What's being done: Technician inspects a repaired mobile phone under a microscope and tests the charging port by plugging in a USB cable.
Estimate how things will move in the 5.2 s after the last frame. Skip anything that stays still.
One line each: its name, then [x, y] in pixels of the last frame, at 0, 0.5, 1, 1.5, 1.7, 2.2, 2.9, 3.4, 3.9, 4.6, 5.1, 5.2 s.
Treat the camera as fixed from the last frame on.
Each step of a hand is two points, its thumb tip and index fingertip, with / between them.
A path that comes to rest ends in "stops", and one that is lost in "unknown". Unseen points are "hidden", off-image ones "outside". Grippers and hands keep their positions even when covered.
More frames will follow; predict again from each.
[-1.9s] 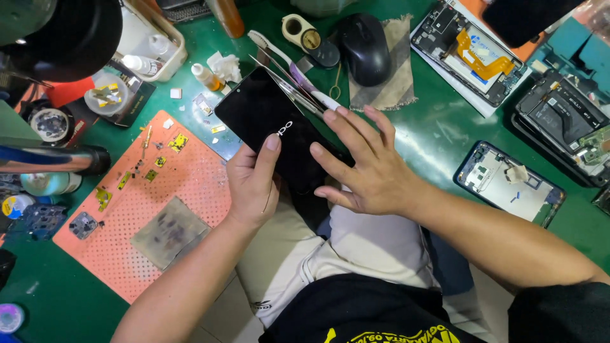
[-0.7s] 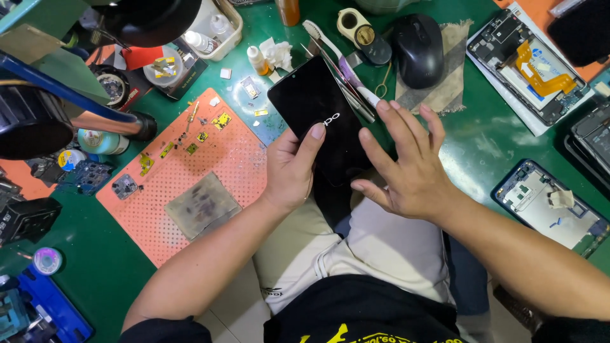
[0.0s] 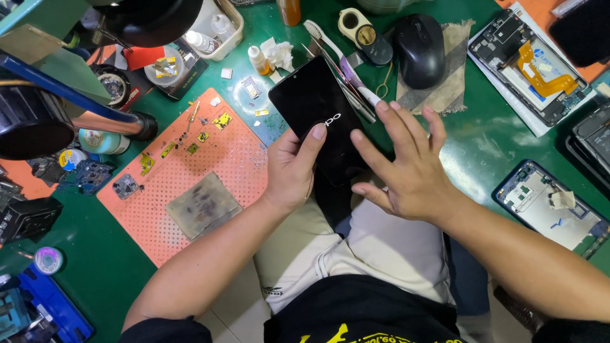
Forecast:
right hand: [350, 187]/[351, 135] [352, 185]/[354, 134] [355, 186]/[356, 141] [349, 181]/[346, 141] [349, 181]/[348, 139] [346, 192]/[342, 141] [346, 199]/[343, 146] [349, 196]/[344, 146] [346, 193]/[341, 146] [343, 201]/[339, 148] [344, 200]/[344, 143] [345, 199]/[343, 142]

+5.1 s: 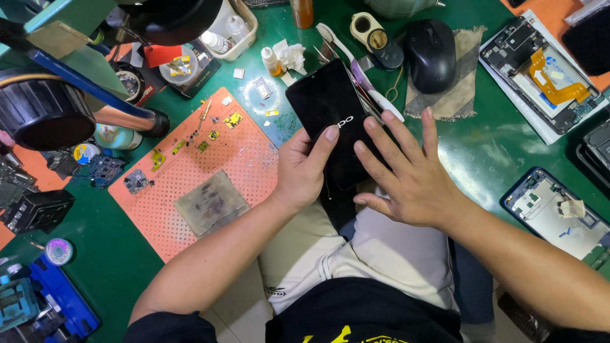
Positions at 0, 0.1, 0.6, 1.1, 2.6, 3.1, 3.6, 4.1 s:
right hand: [352, 202]/[354, 145] [353, 201]/[353, 144] [355, 191]/[362, 141] stops

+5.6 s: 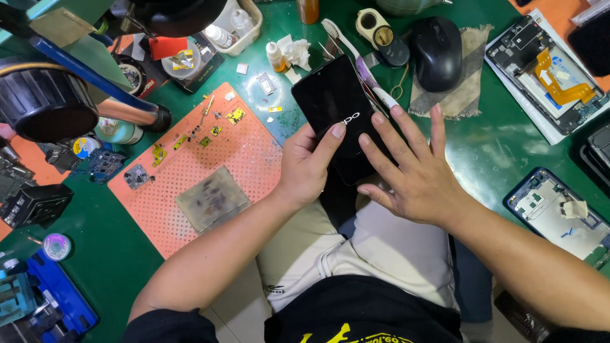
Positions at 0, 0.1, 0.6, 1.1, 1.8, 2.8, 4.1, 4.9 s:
right hand: [357, 190]/[359, 138] [356, 190]/[359, 137] [360, 184]/[379, 128] [361, 186]/[368, 133] [361, 188]/[370, 134] [365, 188]/[373, 138] [365, 188]/[367, 137] [366, 187]/[367, 139]

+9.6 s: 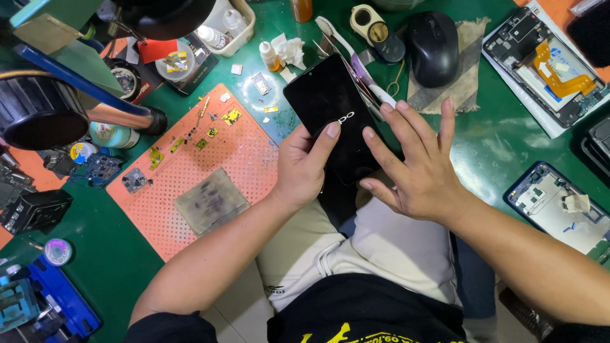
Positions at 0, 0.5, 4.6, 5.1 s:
left hand: [334, 128]/[340, 121] [333, 128]/[339, 121] [332, 119]/[335, 111] [323, 123]/[327, 111]

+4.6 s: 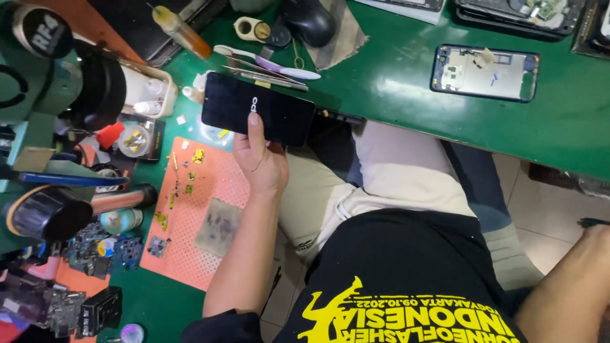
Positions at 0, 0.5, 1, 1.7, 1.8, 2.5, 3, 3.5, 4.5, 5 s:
black Oppo smartphone: [258, 109] [255, 109] [251, 113] [232, 94] [206, 86] [236, 88] [252, 97] [222, 95] [238, 105] [243, 105]
braided multi-head USB charging cable: hidden [537, 156] [570, 152] outside outside [574, 49] outside [575, 53] [577, 47] [576, 43]
left hand: [254, 112]/[253, 105] [255, 119]/[251, 109] [254, 121]/[250, 111] [234, 105]/[233, 108] [211, 111]/[215, 106] [226, 98]/[230, 65] [250, 106]/[247, 77] [221, 107]/[210, 73] [242, 116]/[241, 94] [246, 119]/[236, 82]

